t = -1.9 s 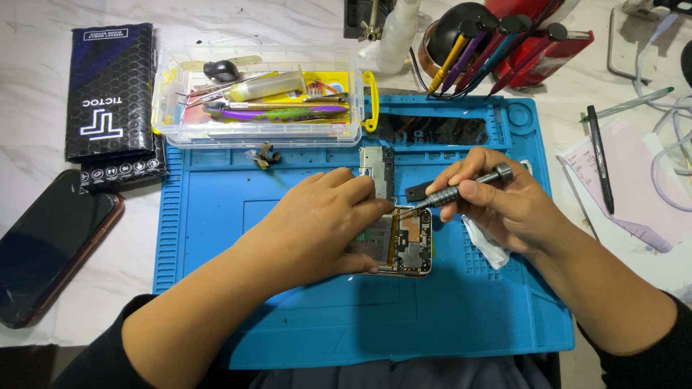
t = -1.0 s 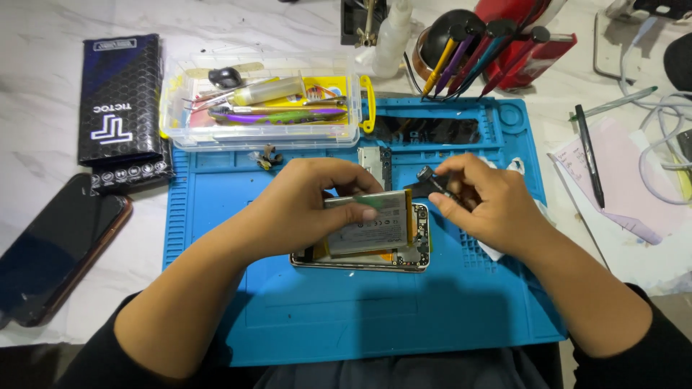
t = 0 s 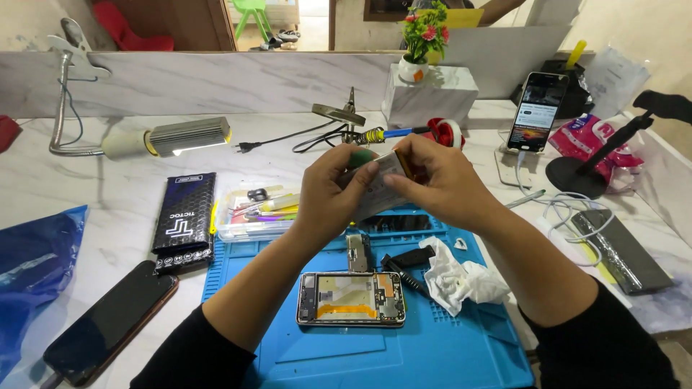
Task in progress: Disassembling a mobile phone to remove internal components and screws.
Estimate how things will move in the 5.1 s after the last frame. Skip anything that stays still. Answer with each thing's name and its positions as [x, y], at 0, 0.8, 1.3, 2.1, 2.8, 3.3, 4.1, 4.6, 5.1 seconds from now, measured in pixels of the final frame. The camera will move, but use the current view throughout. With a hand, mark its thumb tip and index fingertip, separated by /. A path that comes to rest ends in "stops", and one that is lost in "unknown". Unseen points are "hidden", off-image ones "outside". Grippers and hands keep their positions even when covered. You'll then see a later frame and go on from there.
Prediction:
silver phone battery with green pull tab: [376, 186] [356, 213] [359, 207] [359, 205] [361, 208] [354, 204] [353, 204] [358, 198] [390, 223]
left hand: [376, 162]/[378, 160] [356, 184]/[352, 187] [366, 197]/[361, 187] [350, 199]/[355, 187] [355, 202]/[359, 187] [350, 200]/[351, 178] [348, 198]/[352, 183] [345, 194]/[352, 180] [382, 220]/[393, 218]
right hand: [384, 180]/[388, 164] [368, 203]/[370, 204] [371, 196]/[372, 194] [420, 156]/[420, 153] [457, 154]/[455, 160] [468, 150]/[462, 162] [470, 157]/[474, 163] [480, 161]/[480, 164] [439, 209]/[435, 223]

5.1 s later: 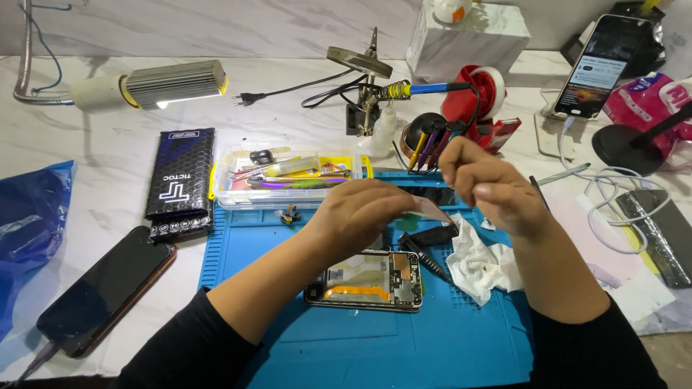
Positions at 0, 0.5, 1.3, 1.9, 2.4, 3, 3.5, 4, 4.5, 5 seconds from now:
silver phone battery with green pull tab: [416, 209] [422, 220] [429, 236] [431, 237] [432, 235] [437, 229] [438, 226] [417, 201] stops
left hand: [406, 204]/[421, 204] [426, 239]/[434, 240] [427, 252]/[437, 250] [439, 248]/[465, 264] [437, 242]/[467, 261] [434, 233]/[445, 234] [432, 225]/[445, 229] [411, 210]/[428, 212] [406, 209]/[420, 208] [400, 199]/[417, 198]
right hand: [478, 194]/[469, 208] [436, 242]/[450, 254] [423, 255]/[449, 248] [429, 262]/[445, 225] [429, 261]/[437, 220] [571, 110]/[600, 93] [584, 96]/[617, 68] [433, 244]/[432, 197] [416, 207]/[416, 199] [419, 196]/[413, 200]

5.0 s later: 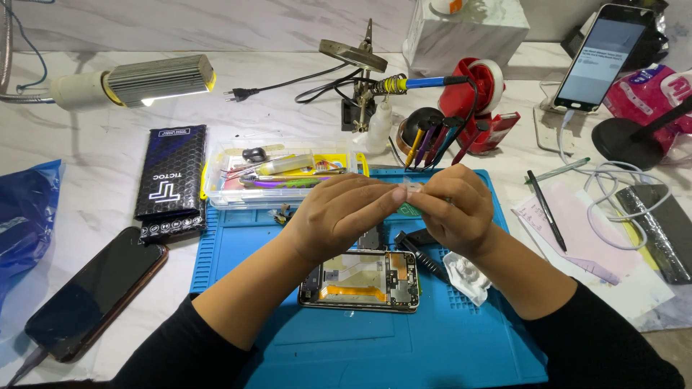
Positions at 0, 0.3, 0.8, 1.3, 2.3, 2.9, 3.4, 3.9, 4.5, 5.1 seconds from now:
silver phone battery with green pull tab: [409, 192] [409, 195] [388, 197] [387, 192] [391, 197] [390, 204] [396, 194] [311, 186] [284, 162] [319, 183]
left hand: [395, 195]/[410, 195] [399, 205]/[412, 206] [394, 195]/[379, 135] [395, 195]/[394, 150] [390, 193]/[405, 181] [392, 200]/[399, 194] [387, 185]/[379, 190] [307, 164]/[304, 169] [270, 127]/[267, 129] [307, 160]/[291, 170]
right hand: [414, 191]/[408, 195] [413, 194]/[418, 190] [410, 189]/[406, 184] [415, 184]/[407, 185] [413, 188]/[404, 194] [410, 195]/[402, 199] outside [403, 195]/[398, 194] [399, 196]/[392, 194] [394, 202]/[386, 202]

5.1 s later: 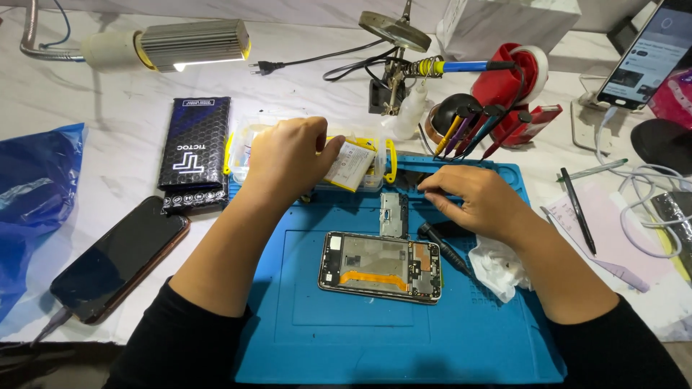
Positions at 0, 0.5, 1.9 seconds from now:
left hand: [338, 141]/[320, 149] [378, 219]/[425, 231] [365, 241]/[375, 232]
right hand: [425, 190]/[417, 190] [435, 229]/[442, 229] [419, 237]/[422, 231]

